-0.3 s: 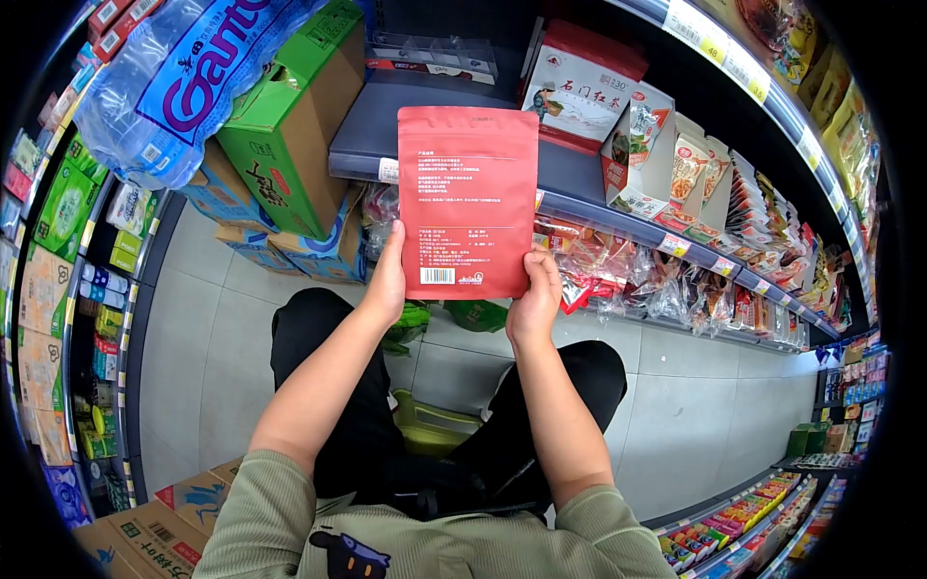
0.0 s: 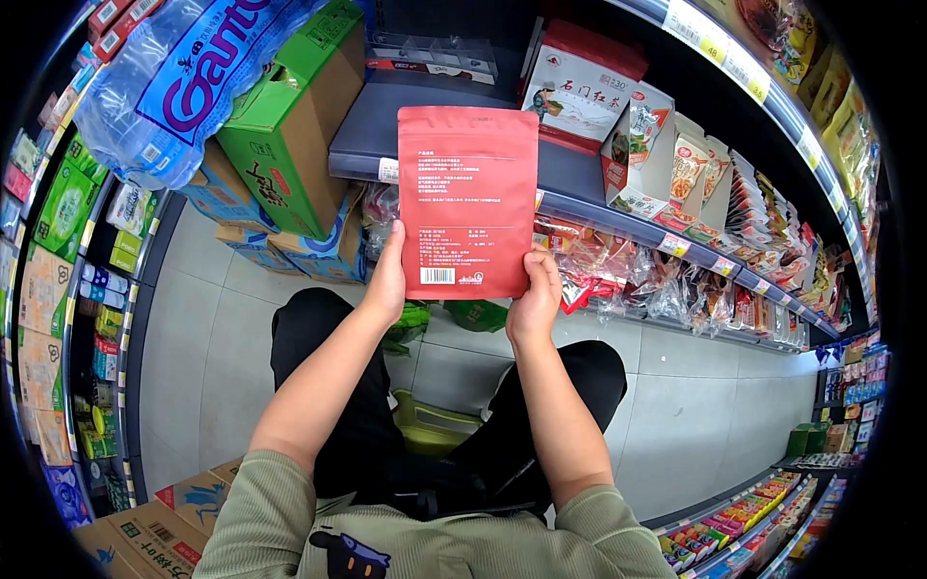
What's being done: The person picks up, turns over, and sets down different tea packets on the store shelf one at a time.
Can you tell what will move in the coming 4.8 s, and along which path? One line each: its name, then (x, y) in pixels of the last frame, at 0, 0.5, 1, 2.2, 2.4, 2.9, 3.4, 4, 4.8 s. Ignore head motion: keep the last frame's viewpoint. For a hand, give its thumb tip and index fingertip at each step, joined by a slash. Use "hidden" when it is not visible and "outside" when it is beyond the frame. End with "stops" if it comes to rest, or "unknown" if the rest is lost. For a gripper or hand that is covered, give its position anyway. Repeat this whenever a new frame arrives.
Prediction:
left hand: (394, 217)/(426, 213) (394, 217)/(425, 213) (395, 217)/(426, 213) (396, 218)/(427, 213) (396, 217)/(427, 213) (397, 218)/(427, 214) (400, 219)/(430, 216) (403, 220)/(427, 217) (439, 248)/(430, 214)

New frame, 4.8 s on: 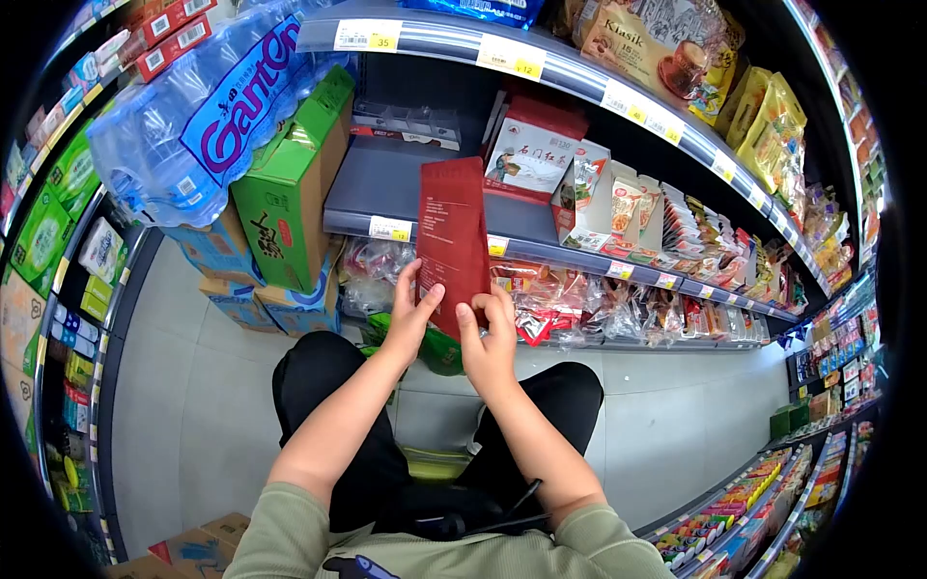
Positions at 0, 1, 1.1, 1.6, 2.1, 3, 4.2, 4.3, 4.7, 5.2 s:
red and white black tea pouch: (453, 243) (436, 247) (434, 244) (462, 240) (468, 246) (474, 267) (458, 314) stops
left hand: (440, 283)/(425, 259) (438, 294)/(460, 274) (425, 280)/(452, 267) (399, 249)/(431, 250) (402, 260)/(409, 254) (423, 274)/(431, 284) (430, 278)/(437, 281) (434, 282)/(438, 284) (441, 290)/(439, 288) (418, 269)/(433, 277)
right hand: (466, 304)/(475, 302) (486, 275)/(484, 271) (486, 269)/(481, 273) (517, 258)/(510, 265) (519, 265)/(510, 271) (526, 259)/(527, 255) (477, 295)/(477, 287) (478, 295)/(477, 288) (474, 291)/(473, 290) (486, 280)/(477, 278)

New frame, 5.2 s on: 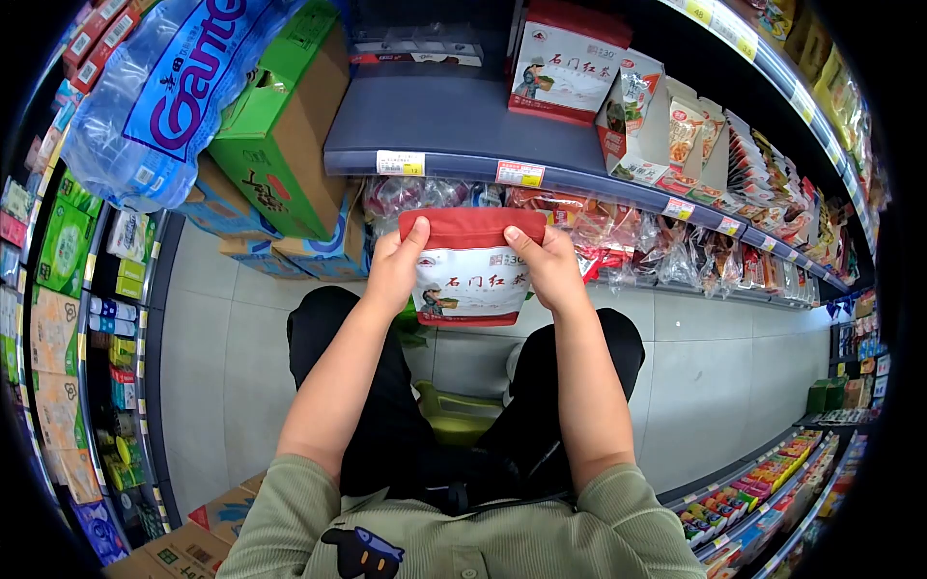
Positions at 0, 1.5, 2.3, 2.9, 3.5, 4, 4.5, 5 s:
red and white black tea pouch: (472, 269) (497, 195) (493, 197) (492, 193) (536, 146) (580, 75) (581, 89) (584, 86)
left hand: (421, 215)/(445, 223) (428, 216)/(426, 213) (438, 223)/(445, 222) (441, 227)/(443, 228) (473, 178)/(472, 178) (522, 90)/(523, 88) stops
right hand: (510, 226)/(500, 221) (559, 200)/(552, 209) (555, 200)/(549, 210) (554, 200)/(550, 203) (588, 167)/(587, 159) (612, 125)/(637, 93) (593, 132)/(628, 107) (571, 141)/(609, 113)

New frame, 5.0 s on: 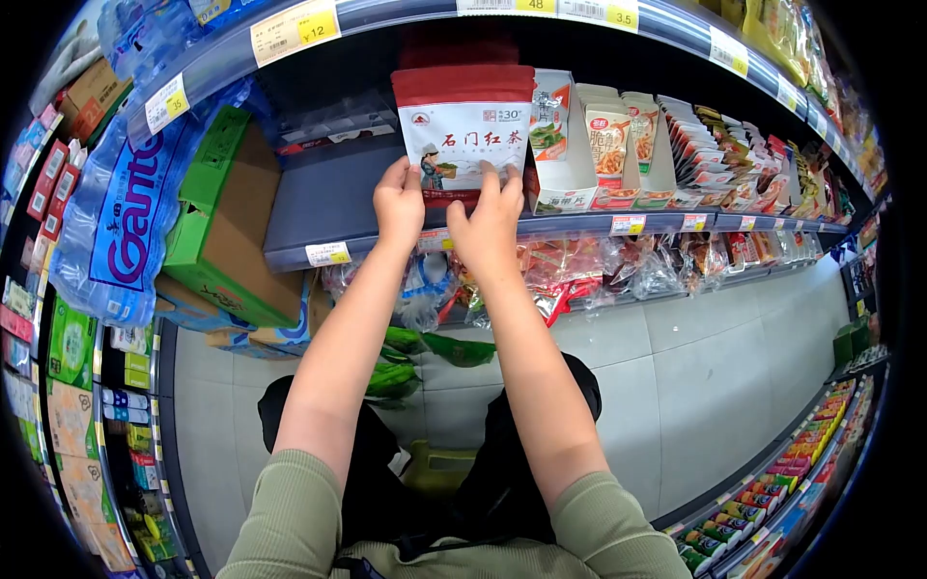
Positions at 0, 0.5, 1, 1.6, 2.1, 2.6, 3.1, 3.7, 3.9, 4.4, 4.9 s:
green tea pouch with gold trim: (459, 350) (459, 350) (459, 350) (459, 350) (448, 351) (453, 365) (407, 333) (397, 358) (394, 354) (375, 352) (383, 344)
left hand: (418, 162)/(422, 156) (415, 165)/(414, 152) (391, 217)/(397, 206) (337, 270)/(343, 271) unknown
right hand: (466, 199)/(501, 155) (456, 206)/(468, 161) (456, 221)/(456, 206) (456, 326)/(459, 322) (471, 342)/(474, 342) (461, 346)/(463, 339) (437, 327)/(441, 321) (390, 346)/(402, 337) (381, 344)/(391, 332) (414, 356)/(421, 343) (468, 343)/(475, 334)

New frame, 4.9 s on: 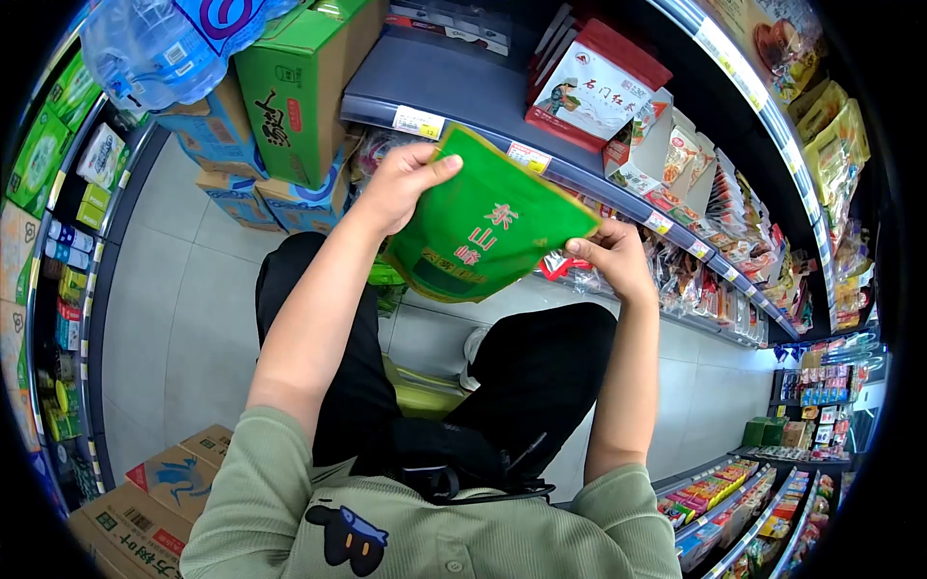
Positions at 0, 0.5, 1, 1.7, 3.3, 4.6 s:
green tea pouch with gold trim: (484, 220) (469, 189) (488, 138) (505, 133) (480, 123) (483, 122)
left hand: (457, 158)/(470, 159) (402, 108)/(423, 110) (434, 120)/(445, 126) (482, 168)/(477, 146) (447, 146)/(448, 133) (449, 146)/(450, 133)
right hand: (566, 246)/(570, 242) (523, 221)/(507, 214) (549, 163)/(527, 156) (567, 158)/(544, 152) unknown

